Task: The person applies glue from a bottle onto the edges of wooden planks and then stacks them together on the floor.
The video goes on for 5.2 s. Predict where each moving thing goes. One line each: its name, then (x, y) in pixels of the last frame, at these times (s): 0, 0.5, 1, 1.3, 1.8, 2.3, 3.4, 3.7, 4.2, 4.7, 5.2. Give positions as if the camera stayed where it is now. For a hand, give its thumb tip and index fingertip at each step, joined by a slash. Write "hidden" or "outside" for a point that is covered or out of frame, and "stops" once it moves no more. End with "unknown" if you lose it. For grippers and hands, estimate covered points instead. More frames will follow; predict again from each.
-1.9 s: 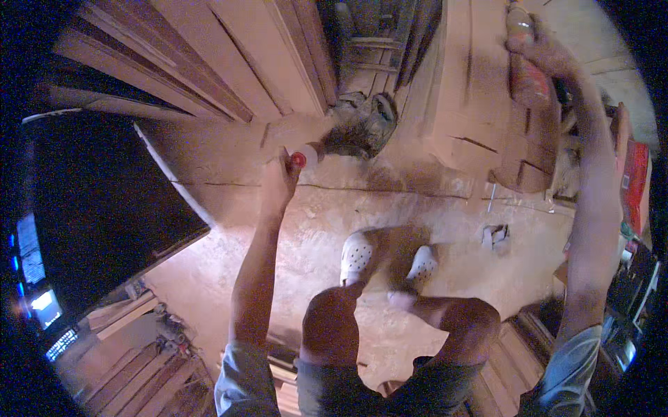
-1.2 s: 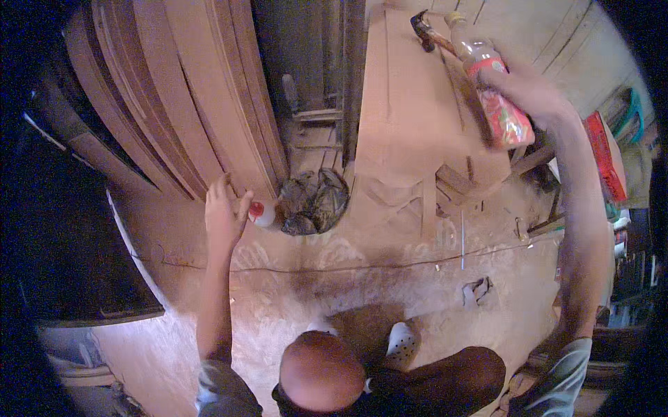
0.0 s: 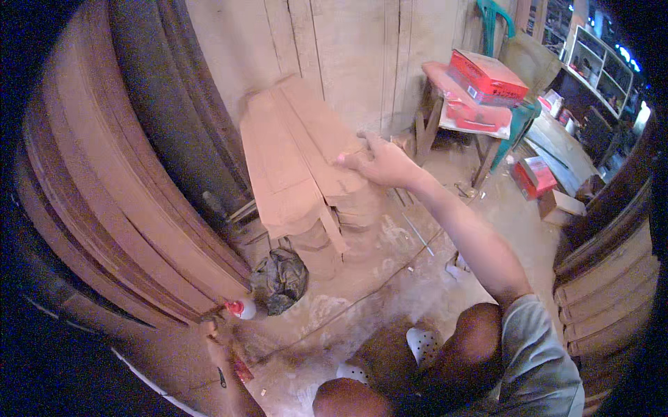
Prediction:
clear plastic bottle with red label: (240, 366) (259, 361) (245, 362) (245, 362) (245, 362) (245, 362) (245, 362) (245, 362) (245, 362) hidden hidden
claw hammer with orange and black handle: (217, 357) (237, 341) (232, 348) (232, 348) (232, 348) (232, 348) (232, 348) (232, 348) (232, 348) hidden hidden
wooden plank with pointed ends: (280, 162) (280, 162) (280, 162) (270, 155) (270, 181) (287, 205) (298, 259) (280, 267) (362, 156) (515, 220) (518, 271)
left hand: (226, 336)/(204, 332) (240, 338)/(217, 341) (247, 298)/(239, 285) (252, 223)/(269, 224) (266, 240)/(275, 254) (300, 305)/(300, 315) (239, 270)/(274, 257) (241, 285)/(246, 253) (329, 218)/(345, 195) (501, 229)/(491, 224) (472, 287)/(466, 287)
right hand: (342, 160)/(363, 132) (337, 204)/(342, 159) (350, 252)/(365, 233) (332, 225)/(336, 255) (337, 273)/(354, 291) (335, 231)/(332, 242) (364, 325)/(359, 304) (386, 362)/(380, 317) (426, 330)/(432, 274) (524, 298)/(518, 300) (518, 327)/(506, 335)

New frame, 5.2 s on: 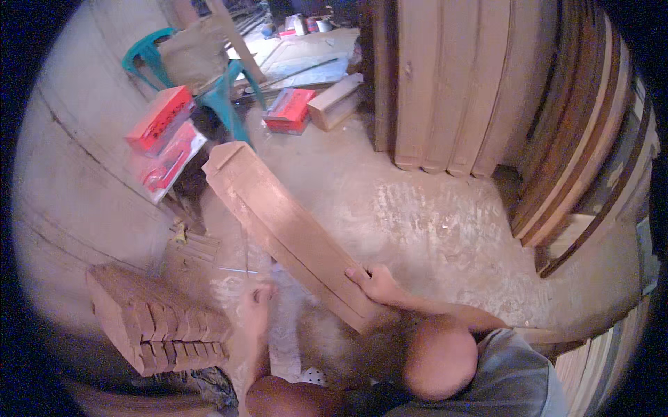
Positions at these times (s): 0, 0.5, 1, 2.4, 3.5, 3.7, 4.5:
wooden plank with pointed ends: (292, 235) (448, 212) (488, 248) (478, 252) (464, 237) (471, 237) (449, 260)
left hand: (269, 287)/(270, 288) (268, 337)/(269, 342) (254, 336)/(255, 339) (255, 343)/(257, 345) (267, 345)/(267, 344) (266, 347)/(266, 346) (258, 342)/(260, 343)
right hand: (351, 270)/(361, 276) (465, 250)/(464, 259) (494, 273)/(487, 287) (483, 271)/(474, 284) (469, 255)/(469, 266) (478, 259)/(479, 268) (483, 279)/(488, 275)

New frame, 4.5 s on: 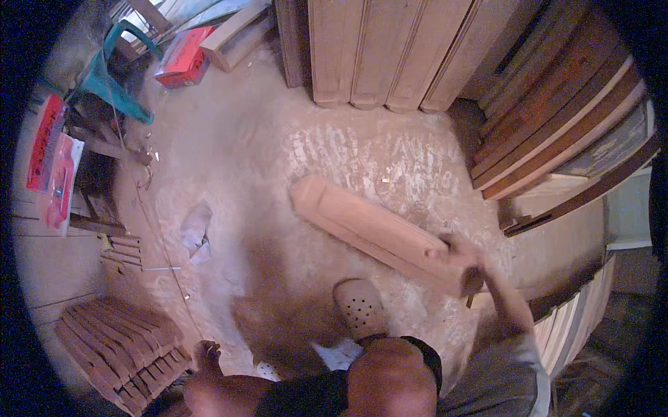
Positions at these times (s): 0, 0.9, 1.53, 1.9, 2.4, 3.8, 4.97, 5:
wooden plank with pointed ends: (381, 231) (363, 192) (388, 125) (394, 118) (394, 118) (394, 118) (378, 126) (377, 126)
large panelled wooden door: (386, 50) (386, 50) (386, 50) (386, 50) (382, 36) (390, 40) (391, 33) (391, 33)
left hand: (204, 348)/(207, 347) (253, 270)/(248, 254) (197, 307)/(192, 299) (178, 237)/(168, 213) outside outside (167, 382)/(158, 372) (173, 380)/(164, 371)
right hand: (428, 250)/(433, 240) (378, 214)/(371, 182) (406, 147)/(406, 120) (479, 50)/(494, 57) (490, 20)/(494, 36) (509, 36)/(502, 36) (378, 149)/(375, 109) (375, 149)/(372, 109)

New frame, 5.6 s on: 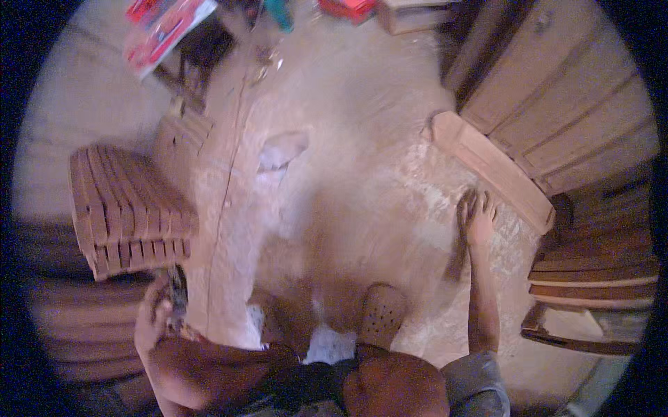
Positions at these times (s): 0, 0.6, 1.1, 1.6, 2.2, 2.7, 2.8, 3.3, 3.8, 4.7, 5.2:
wooden plank with pointed ends: (86, 193) (86, 193) (86, 193) (86, 193) (86, 193) (86, 193) (86, 193) (80, 176) (85, 177) (98, 148) (405, 244)
left hand: (164, 304)/(159, 286) (121, 328)/(125, 304) (101, 312)/(113, 303) (100, 318)/(114, 312) (125, 347)/(127, 335) (72, 273)/(69, 266) (78, 256)/(72, 252) (90, 235)/(83, 234) (109, 244)/(89, 242) (117, 208)/(103, 187) (101, 220)/(89, 203)
right hand: (467, 204)/(480, 188) (489, 187)/(507, 182) (503, 166)/(510, 169) (514, 176)/(518, 178) (494, 209)/(493, 211) (444, 207)/(450, 205) (395, 190)/(403, 176) (77, 217)/(67, 178) (87, 215)/(80, 176) (122, 269)/(91, 169) (418, 328)/(447, 303)

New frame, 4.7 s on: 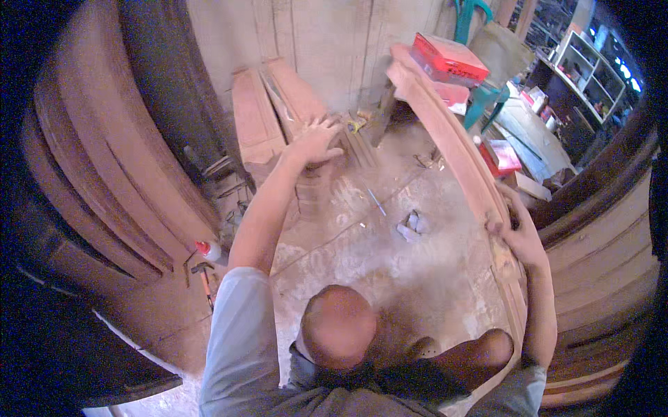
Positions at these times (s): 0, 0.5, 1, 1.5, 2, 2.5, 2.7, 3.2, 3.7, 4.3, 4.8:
wooden plank with pointed ends: (456, 151) (473, 310) (474, 381) (472, 349) (470, 338) (483, 315) (484, 316) (469, 325) (444, 337) (447, 333) (452, 333)
left hand: (336, 152)/(336, 126) (318, 142)/(324, 120) (335, 143)/(339, 115) (383, 223)/(377, 192) (391, 238)/(382, 210) (434, 245)/(436, 234) (443, 266)/(441, 256) (464, 275)/(454, 273) (446, 289)/(438, 278) (432, 288)/(425, 279) (444, 294)/(437, 281)
right hand: (487, 229)/(497, 184) (466, 357)/(483, 348) (441, 393)/(460, 398) (459, 347)/(464, 369) (469, 340)/(459, 333) (488, 335)/(496, 340) (487, 340)/(508, 334) (498, 361)/(498, 371) (497, 326)/(503, 320) (488, 344)/(488, 342) (469, 380)/(474, 387)

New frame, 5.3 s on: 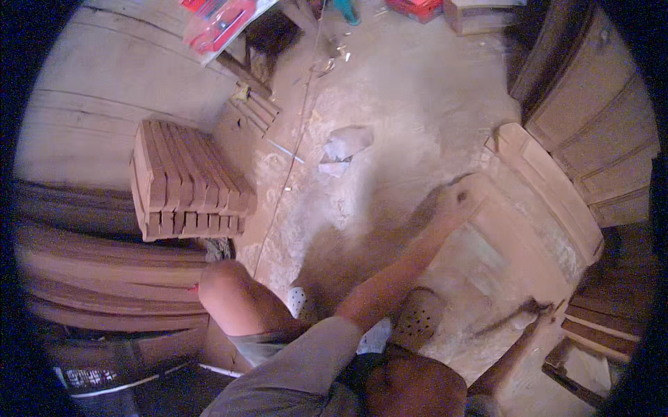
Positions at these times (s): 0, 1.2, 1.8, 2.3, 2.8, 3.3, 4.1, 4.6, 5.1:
wooden plank with pointed ends: (514, 242) (541, 228) (542, 227) (548, 226) (546, 226) (545, 226) stops
left hand: (475, 202)/(467, 192) (481, 185)/(486, 182) (486, 182)/(483, 172) (492, 180)/(482, 169) (507, 163)/(493, 140) (519, 178)/(508, 142) (511, 170)/(499, 144) (502, 194)/(501, 155) (500, 199)/(496, 179)
right hand: (550, 306)/(560, 305) (567, 296)/(571, 305) (571, 291)/(578, 294) (582, 287)/(585, 297) (598, 268)/(603, 278) (598, 262)/(603, 273) (597, 262)/(604, 273) (584, 277)/(601, 283) (567, 280)/(582, 276)

